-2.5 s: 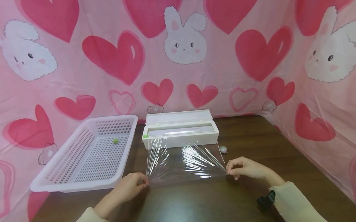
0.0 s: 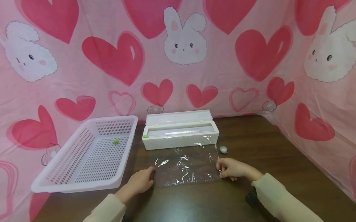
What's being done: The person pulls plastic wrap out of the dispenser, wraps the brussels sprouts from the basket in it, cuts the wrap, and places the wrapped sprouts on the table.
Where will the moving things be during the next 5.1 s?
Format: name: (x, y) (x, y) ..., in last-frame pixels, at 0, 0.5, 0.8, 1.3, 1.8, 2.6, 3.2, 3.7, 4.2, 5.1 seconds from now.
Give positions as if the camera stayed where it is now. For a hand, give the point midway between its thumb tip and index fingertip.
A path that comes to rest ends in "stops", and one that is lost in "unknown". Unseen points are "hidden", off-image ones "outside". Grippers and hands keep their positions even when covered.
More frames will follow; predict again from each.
left hand: (152, 178) (151, 173) (148, 173) (152, 172) (149, 153) (123, 111) (107, 107) (109, 114) (112, 122) (116, 142)

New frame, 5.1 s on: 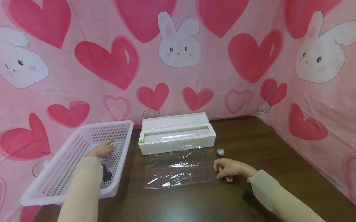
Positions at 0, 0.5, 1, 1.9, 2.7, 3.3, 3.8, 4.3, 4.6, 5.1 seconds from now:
green brussels sprout: (112, 148) (111, 150) (109, 151) (109, 138) (121, 130) (143, 127) (163, 139) (177, 157) (181, 163) (185, 166)
left hand: (112, 147) (109, 153) (105, 153) (105, 139) (115, 130) (138, 127) (160, 140) (174, 158) (179, 164) (183, 169)

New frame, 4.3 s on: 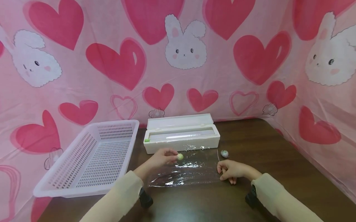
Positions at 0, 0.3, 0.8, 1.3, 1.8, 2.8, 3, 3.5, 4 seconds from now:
green brussels sprout: (180, 157) (184, 163) (188, 167) (188, 170) stops
left hand: (177, 158) (183, 165) (187, 169) (187, 173) (185, 173) (166, 175) (160, 179) (151, 188) (149, 186)
right hand: (221, 178) (221, 178) (221, 178) (221, 178) (221, 178) (222, 179) (222, 179) (224, 185) (224, 183)

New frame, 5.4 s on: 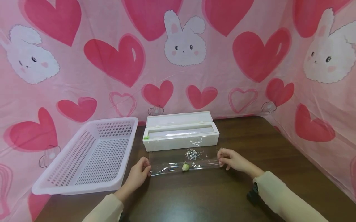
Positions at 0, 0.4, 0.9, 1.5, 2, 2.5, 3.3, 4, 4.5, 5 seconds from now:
green brussels sprout: (186, 167) (186, 167) (186, 167) (186, 167) (186, 167) (186, 167) (185, 166) (185, 163) (185, 161) (185, 159)
clear plastic wrap sheet: (184, 162) (184, 162) (184, 161) (184, 162) (184, 161) (185, 161) (184, 159) (184, 158) (184, 156) (185, 155)
left hand: (149, 168) (151, 169) (153, 172) (152, 174) (154, 170) (178, 171) (183, 169) (182, 163) (182, 161) (184, 160)
right hand: (220, 161) (218, 163) (218, 165) (217, 166) (217, 160) (198, 161) (188, 168) (189, 163) stops

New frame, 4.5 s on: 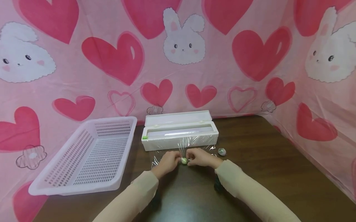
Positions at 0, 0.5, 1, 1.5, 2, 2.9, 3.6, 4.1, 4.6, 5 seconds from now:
clear plastic wrap sheet: (184, 156) (184, 154) (184, 154) (184, 154) (185, 154) (163, 155) stops
left hand: (181, 161) (183, 160) (180, 160) (180, 160) (180, 160) (172, 147) (151, 134) (146, 134) (146, 137) (146, 140)
right hand: (188, 163) (188, 161) (187, 159) (188, 160) (187, 161) (185, 148) (171, 138) (159, 134) (148, 136) (145, 139)

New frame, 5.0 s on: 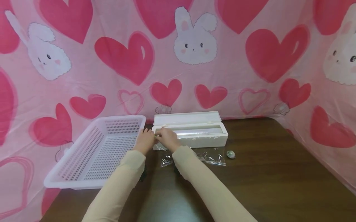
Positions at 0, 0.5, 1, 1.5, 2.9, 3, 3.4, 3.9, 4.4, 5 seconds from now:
clear plastic wrap sheet: (169, 159) (169, 159) (169, 159) (169, 159) (169, 159) (169, 159) (169, 159) (194, 154) stops
green slide cutter: (156, 136) (156, 136) (158, 136) (165, 136) (223, 133) (224, 133) (225, 132) (225, 132) hidden hidden
left hand: (154, 139) (154, 140) (153, 141) (154, 141) (154, 141) (153, 141) (155, 140) (157, 140) (159, 143) (158, 147)
right hand: (153, 139) (155, 138) (157, 138) (166, 137) (226, 134) (227, 134) (223, 133) (220, 137) stops

